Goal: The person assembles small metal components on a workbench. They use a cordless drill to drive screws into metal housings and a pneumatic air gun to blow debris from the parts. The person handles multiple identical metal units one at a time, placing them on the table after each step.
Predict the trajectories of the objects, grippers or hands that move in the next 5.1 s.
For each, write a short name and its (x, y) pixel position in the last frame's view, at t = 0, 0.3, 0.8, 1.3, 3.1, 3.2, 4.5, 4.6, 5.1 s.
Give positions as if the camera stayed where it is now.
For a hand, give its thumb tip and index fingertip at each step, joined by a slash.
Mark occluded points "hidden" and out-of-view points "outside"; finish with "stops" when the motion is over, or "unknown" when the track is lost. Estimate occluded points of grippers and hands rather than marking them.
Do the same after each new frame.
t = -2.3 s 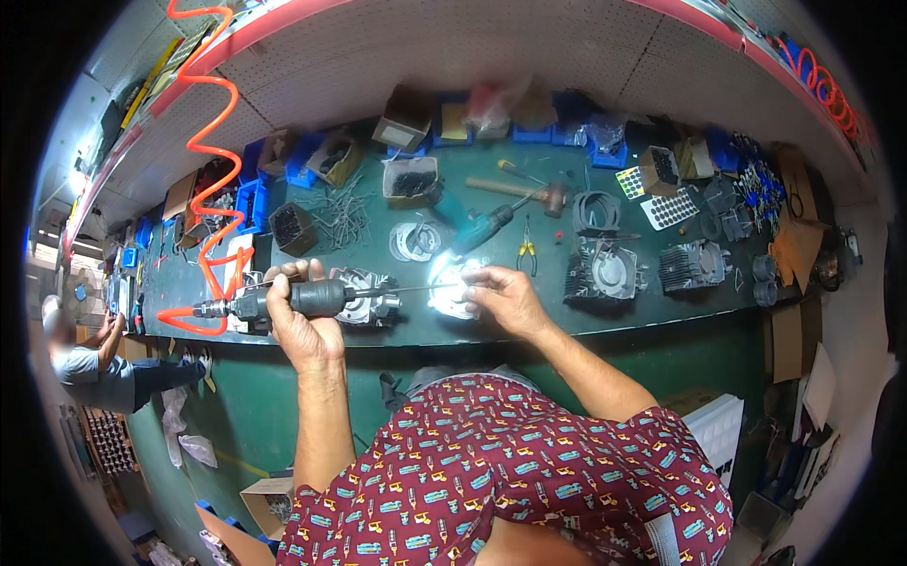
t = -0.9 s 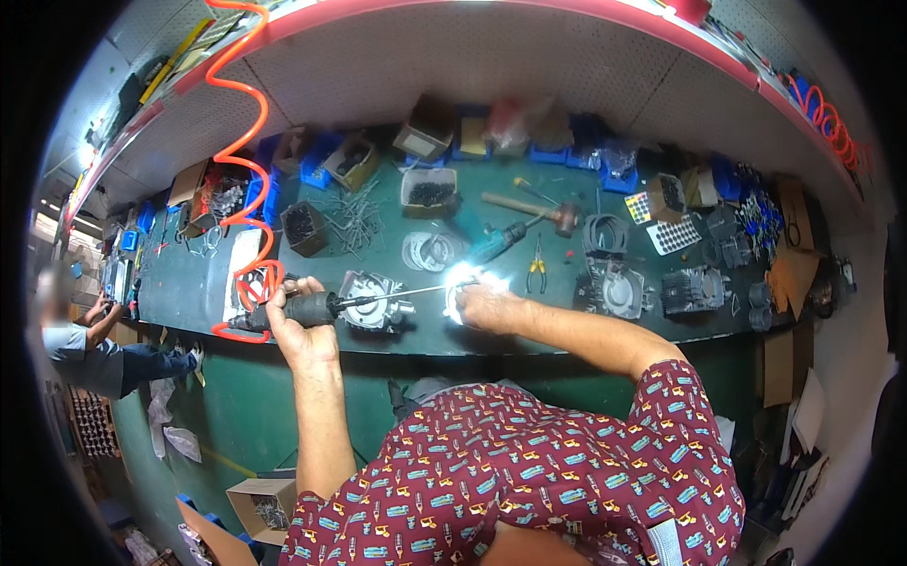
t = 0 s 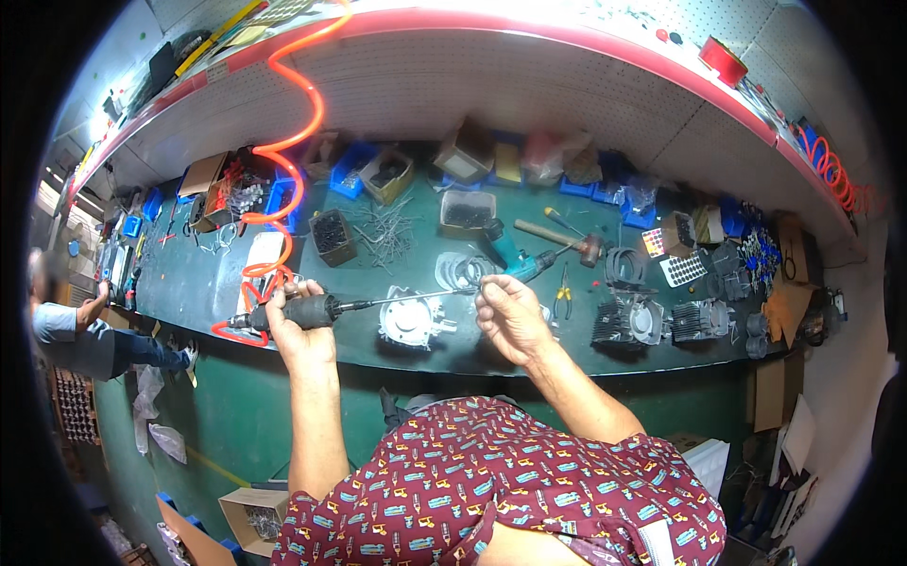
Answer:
black pneumatic screwdriver with orange coiled hose: (298, 313) (286, 306) (270, 312) (234, 297) (210, 258) (210, 258) (228, 258) (241, 265) (285, 283)
small dark screw: (473, 290) (448, 285) (422, 264) (332, 246) (275, 234) (275, 235) (351, 249) (381, 263) (453, 302)
left hand: (278, 289)/(285, 288) (267, 281)/(274, 282) (247, 291)/(256, 290) (215, 281)/(222, 280) (201, 249)/(204, 249) (202, 248)/(205, 248) (214, 238)/(219, 238) (224, 245)/(230, 244) (268, 254)/(272, 253)
right hand: (490, 288)/(483, 281) (461, 280)/(453, 274) (439, 256)/(426, 253) (335, 242)/(333, 238) (313, 180)/(315, 182) (315, 181)/(318, 183) (346, 232)/(346, 225) (379, 248)/(376, 241) (470, 299)/(463, 290)

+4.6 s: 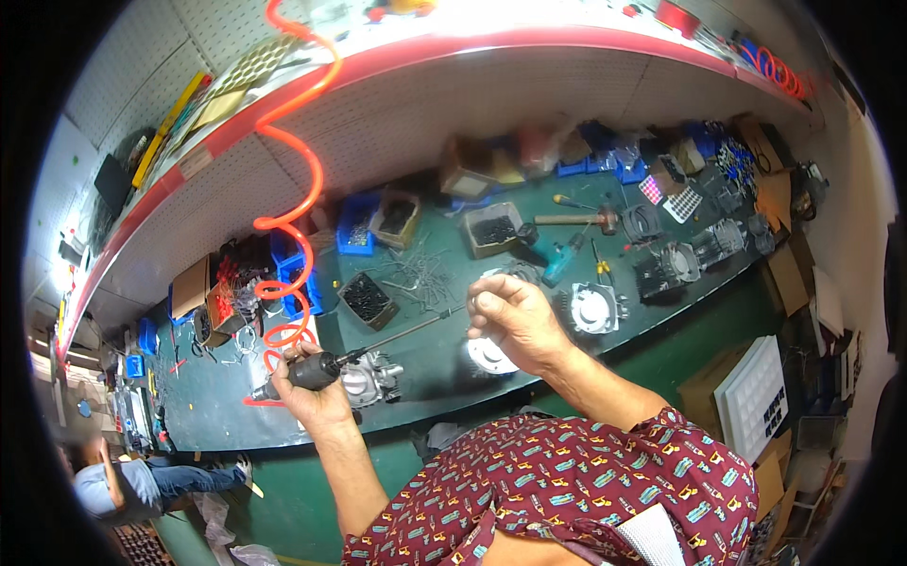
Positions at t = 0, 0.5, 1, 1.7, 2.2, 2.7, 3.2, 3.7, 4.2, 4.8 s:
black pneumatic screwdriver with orange coiled hose: (308, 372) (380, 371) (405, 352) (413, 350) (415, 345) (419, 338) (415, 340) (502, 336) (548, 347) (565, 347)
small dark screw: (459, 308) (573, 319) (605, 341) (612, 351) (610, 350) (616, 344) (609, 345) hidden hidden hidden
left hand: (278, 358)/(284, 355) (348, 351)/(352, 347) (377, 328)/(383, 325) (386, 324)/(392, 322) (386, 321)/(394, 318) (392, 314)/(400, 313) (392, 314)/(398, 309) (505, 311)/(490, 302) (563, 319)/(550, 313) (584, 322)/(570, 312)
right hand: (486, 298)/(473, 291) (589, 311)/(573, 305) (621, 335)/(607, 328) (629, 346)/(620, 337) (629, 344)/(618, 338) (635, 341)/(622, 332) (618, 347)/(608, 337) (591, 322)/(582, 309) (574, 331)/(550, 323) (587, 294)/(581, 276)

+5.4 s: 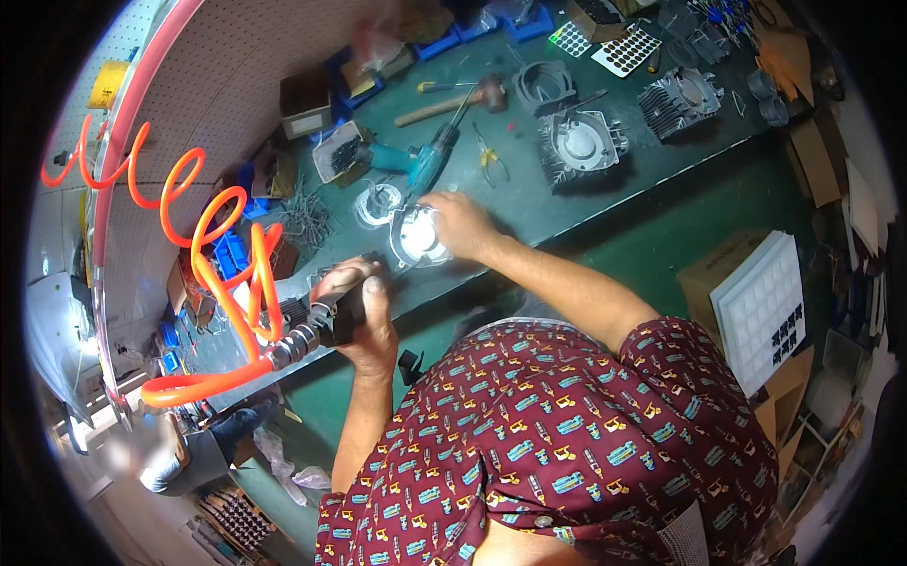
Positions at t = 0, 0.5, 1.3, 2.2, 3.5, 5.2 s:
black pneumatic screwdriver with orange coiled hose: (336, 310) (328, 318) (330, 330) (340, 321) (329, 317) (341, 346)
left hand: (374, 282)/(351, 273) (359, 284)/(335, 277) (362, 294)/(340, 293) (348, 341)/(330, 326) (361, 289)/(333, 270) (380, 307)/(357, 307)
right hand: (437, 213)/(424, 203) (429, 222)/(416, 209) (422, 226)/(409, 215) (382, 331)/(352, 285) (441, 234)/(438, 201) (435, 231)/(425, 217)

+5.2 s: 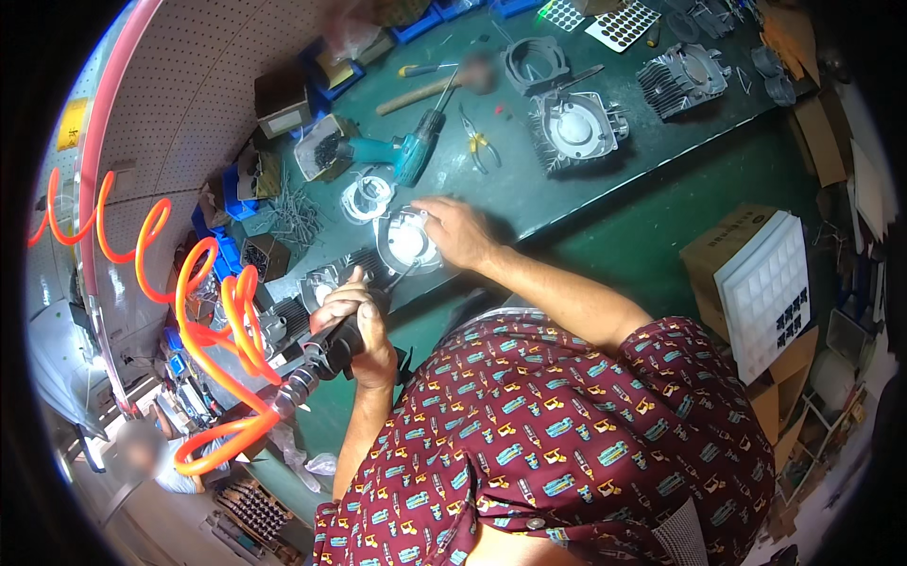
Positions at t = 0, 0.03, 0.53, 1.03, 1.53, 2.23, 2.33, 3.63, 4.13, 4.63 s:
black pneumatic screwdriver with orange coiled hose: (335, 347) (335, 347) (336, 347) (333, 342) (333, 329) (435, 177) (463, 161) (515, 74) (516, 68) (501, 183)
left hand: (371, 304)/(348, 306) (372, 305)/(349, 307) (372, 304)/(351, 307) (370, 299)/(351, 301) (364, 300)/(335, 286) (477, 141)/(441, 120) (500, 127)/(467, 110) (558, 77)/(546, 50) (558, 73)/(548, 57) (535, 162)/(511, 142)
right hand: (427, 219)/(417, 205) (428, 219)/(417, 205) (426, 220)/(417, 205) (425, 217)/(414, 203) (436, 204)/(426, 194) (588, 121)/(592, 88) (582, 122)/(581, 95) (563, 152)/(557, 114) (560, 150)/(553, 112) (574, 139)/(568, 105)

